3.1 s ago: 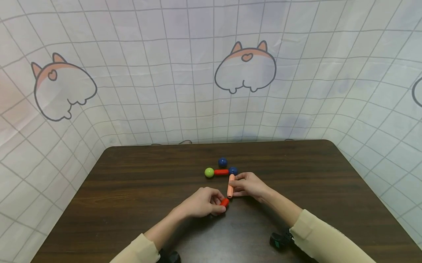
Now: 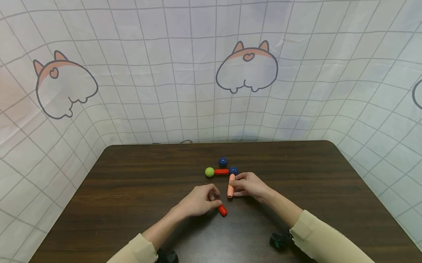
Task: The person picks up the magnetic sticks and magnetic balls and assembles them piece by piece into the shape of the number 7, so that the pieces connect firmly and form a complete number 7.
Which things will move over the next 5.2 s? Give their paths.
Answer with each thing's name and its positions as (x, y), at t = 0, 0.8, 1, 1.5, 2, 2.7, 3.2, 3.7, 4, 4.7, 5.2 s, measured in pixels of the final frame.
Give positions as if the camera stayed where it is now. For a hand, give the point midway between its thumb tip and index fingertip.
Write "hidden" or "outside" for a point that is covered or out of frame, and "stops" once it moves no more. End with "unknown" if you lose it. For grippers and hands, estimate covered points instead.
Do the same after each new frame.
left hand: (220, 197) (220, 200) (219, 200) (219, 205) (218, 208) (222, 207) (226, 202) (228, 199) (227, 197) (224, 184) (219, 165)

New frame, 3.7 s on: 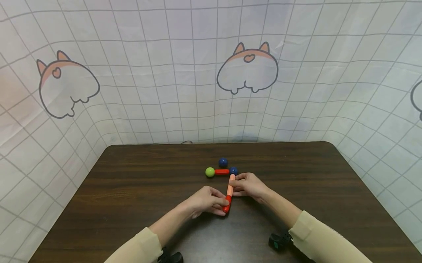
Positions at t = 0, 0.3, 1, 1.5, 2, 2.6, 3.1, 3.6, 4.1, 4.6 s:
blue magnetic ball: (224, 163) (224, 163) (224, 163) (224, 163) (224, 163) (223, 161) (222, 161) (220, 160) (214, 158) (212, 159)
left hand: (228, 199) (227, 197) (224, 183) (219, 165) (218, 157) (222, 158) (224, 158) (221, 157) (216, 156) (214, 157)

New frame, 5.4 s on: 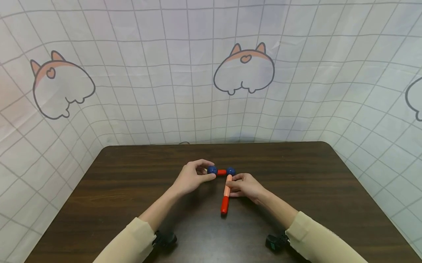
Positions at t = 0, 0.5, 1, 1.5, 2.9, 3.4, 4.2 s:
blue magnetic ball: (212, 171) (213, 188) (213, 201) (215, 215) (223, 218) stops
left hand: (214, 169) (215, 185) (215, 198) (215, 211) (220, 214) stops
right hand: (227, 180) (227, 180) (227, 180) (227, 180) (227, 180) (227, 180) (236, 177)

